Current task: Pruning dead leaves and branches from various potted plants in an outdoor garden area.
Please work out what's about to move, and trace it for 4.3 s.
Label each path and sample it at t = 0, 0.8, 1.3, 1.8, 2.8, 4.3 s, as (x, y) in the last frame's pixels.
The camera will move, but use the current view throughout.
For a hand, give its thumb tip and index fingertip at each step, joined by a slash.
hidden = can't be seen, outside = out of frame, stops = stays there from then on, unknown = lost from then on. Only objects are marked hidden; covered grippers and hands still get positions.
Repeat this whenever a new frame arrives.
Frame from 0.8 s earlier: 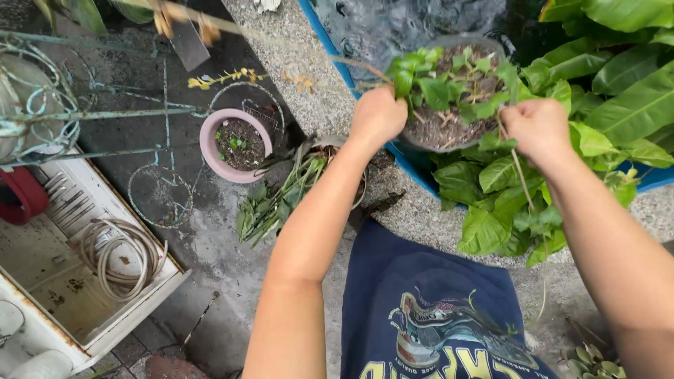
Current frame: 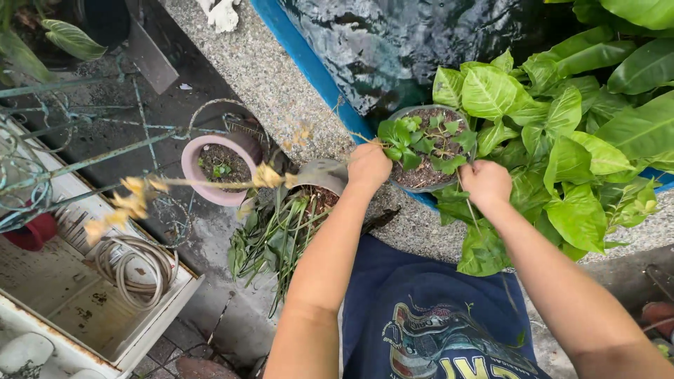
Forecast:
gray pot with trailing vine plant: (429, 146) (435, 164) (436, 169) (436, 170) (434, 169) (437, 158)
left hand: (383, 153)/(381, 149) (398, 164)/(395, 168) (404, 179)/(398, 175) (401, 173)/(400, 176) (401, 173)/(399, 173) (396, 155)/(396, 150)
right hand: (465, 165)/(472, 177) (469, 184)/(474, 193) (469, 188)/(477, 195) (466, 188)/(480, 187) (462, 194)/(473, 193) (462, 220)/(462, 203)

